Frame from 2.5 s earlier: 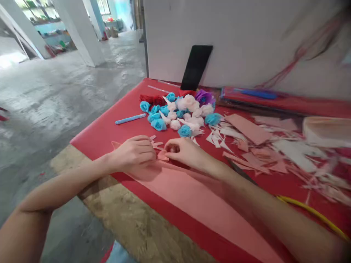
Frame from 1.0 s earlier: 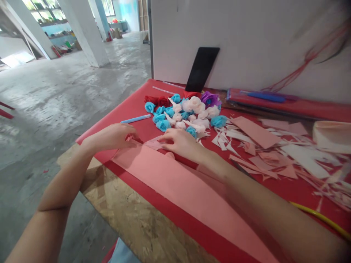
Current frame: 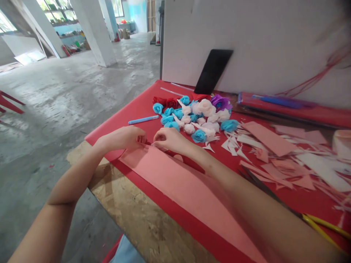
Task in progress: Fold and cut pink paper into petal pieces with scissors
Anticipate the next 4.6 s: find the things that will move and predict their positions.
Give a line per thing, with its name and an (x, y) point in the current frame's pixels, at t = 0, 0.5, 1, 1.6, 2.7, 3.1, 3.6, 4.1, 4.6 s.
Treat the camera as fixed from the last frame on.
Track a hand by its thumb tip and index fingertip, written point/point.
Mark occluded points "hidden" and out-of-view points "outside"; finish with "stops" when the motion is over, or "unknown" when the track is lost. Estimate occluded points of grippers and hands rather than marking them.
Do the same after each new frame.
small pink paper strip: (157, 142) (157, 141) (161, 141) (162, 140) (174, 139) (172, 143) (174, 138) (172, 140) (172, 141)
left hand: (147, 146)/(144, 145) (146, 145)/(143, 145) (144, 145)/(145, 146) (161, 140)/(161, 135) (163, 140)/(167, 143) (168, 146)/(168, 146) (168, 140)/(168, 146) (168, 146)/(168, 147) (168, 147)/(167, 148)
right hand: (152, 143)/(155, 143) (160, 137)/(160, 138) (174, 142)/(171, 140) (175, 139)/(172, 144) (178, 140)/(175, 141) (171, 144)/(169, 144) (173, 141)/(169, 142) (174, 139)/(173, 141) (171, 142)/(170, 144)

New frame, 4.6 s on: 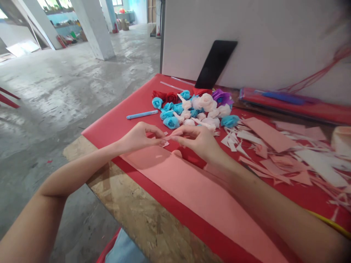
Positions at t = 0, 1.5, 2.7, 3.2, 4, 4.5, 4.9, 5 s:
small pink paper strip: (171, 137) (159, 137) stops
left hand: (167, 142)/(166, 143) (140, 142)/(146, 151) (143, 148)/(149, 152) (143, 147)/(151, 150) (142, 144)/(146, 150) (149, 141)/(150, 146) (152, 143)/(153, 148) (152, 143)/(153, 148)
right hand: (171, 137)/(169, 139) (160, 133)/(164, 140) (160, 133)/(164, 138) (158, 134)/(162, 140) (164, 131)/(161, 132) (165, 142)/(159, 144) (175, 135)/(169, 137) (179, 135)/(172, 136)

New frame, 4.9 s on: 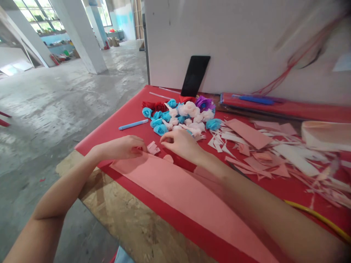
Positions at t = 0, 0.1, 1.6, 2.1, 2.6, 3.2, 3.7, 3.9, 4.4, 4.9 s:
pink rectangular paper piece: (247, 133) (247, 133) (247, 133) (242, 125) (303, 143) (296, 194) (308, 189) (318, 193) (341, 252) (291, 190)
right hand: (165, 142)/(160, 144) (169, 141)/(163, 143) (330, 154)/(318, 148) (242, 133)/(245, 129) (332, 145)/(297, 150) outside/(325, 202) unknown

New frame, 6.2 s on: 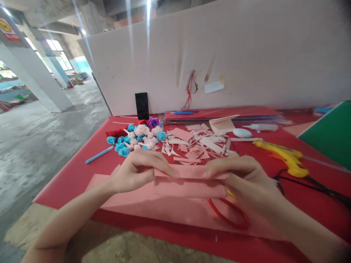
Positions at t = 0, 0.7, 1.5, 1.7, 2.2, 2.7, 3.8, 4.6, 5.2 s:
pink rectangular paper piece: (189, 181) (184, 178) (179, 180) (179, 180) (182, 178) (182, 179) (185, 202) (181, 183) (174, 199)
left hand: (157, 169)/(178, 177) (153, 174)/(177, 185) (179, 186)/(179, 188) (174, 182)/(168, 189) (177, 183)/(181, 180) (179, 185)/(178, 184) (192, 198)/(183, 204) (187, 176)/(170, 184) (183, 175)/(177, 187)
right hand: (210, 174)/(206, 179) (209, 171)/(205, 183) (187, 180)/(184, 189) (187, 177)/(182, 179) (189, 174)/(185, 171) (187, 175)/(184, 168) (185, 190)/(191, 205) (189, 170)/(193, 182) (182, 177)/(189, 192)

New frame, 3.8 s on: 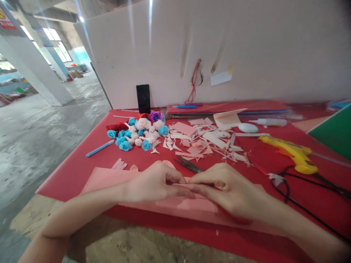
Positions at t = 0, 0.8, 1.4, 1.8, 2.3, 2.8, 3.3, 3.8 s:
pink rectangular paper piece: (188, 197) (184, 178) (176, 194) (178, 192) (194, 167) (204, 146) (185, 156) (185, 173)
left hand: (195, 194)/(185, 199) (190, 171)/(172, 179) (186, 170)/(179, 182) (187, 173)/(179, 183) (182, 167)/(172, 181) (181, 161)/(185, 159) (174, 154)/(182, 147) (189, 170)/(186, 168)
right hand: (188, 185)/(194, 200) (193, 165)/(196, 177) (185, 172)/(192, 187) (185, 169)/(190, 181) (205, 150)/(209, 161) (223, 135)/(221, 144) (209, 155)/(205, 158) (203, 153)/(196, 150)

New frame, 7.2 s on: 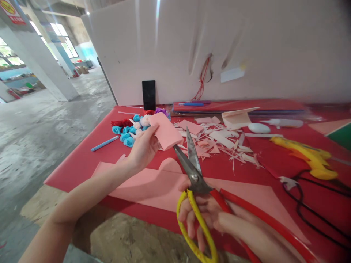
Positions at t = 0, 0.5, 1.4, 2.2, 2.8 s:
pink rectangular paper piece: (165, 131) (170, 140) (172, 139) (172, 140) (178, 148)
left hand: (160, 124)/(163, 124) (174, 133)/(174, 135) (182, 145)/(177, 143) (180, 152)/(176, 148) (186, 162)/(183, 156)
right hand: (197, 217)/(182, 200) (193, 211)/(182, 205) (190, 197)/(187, 217) (184, 202)/(181, 212) (191, 202)/(192, 223)

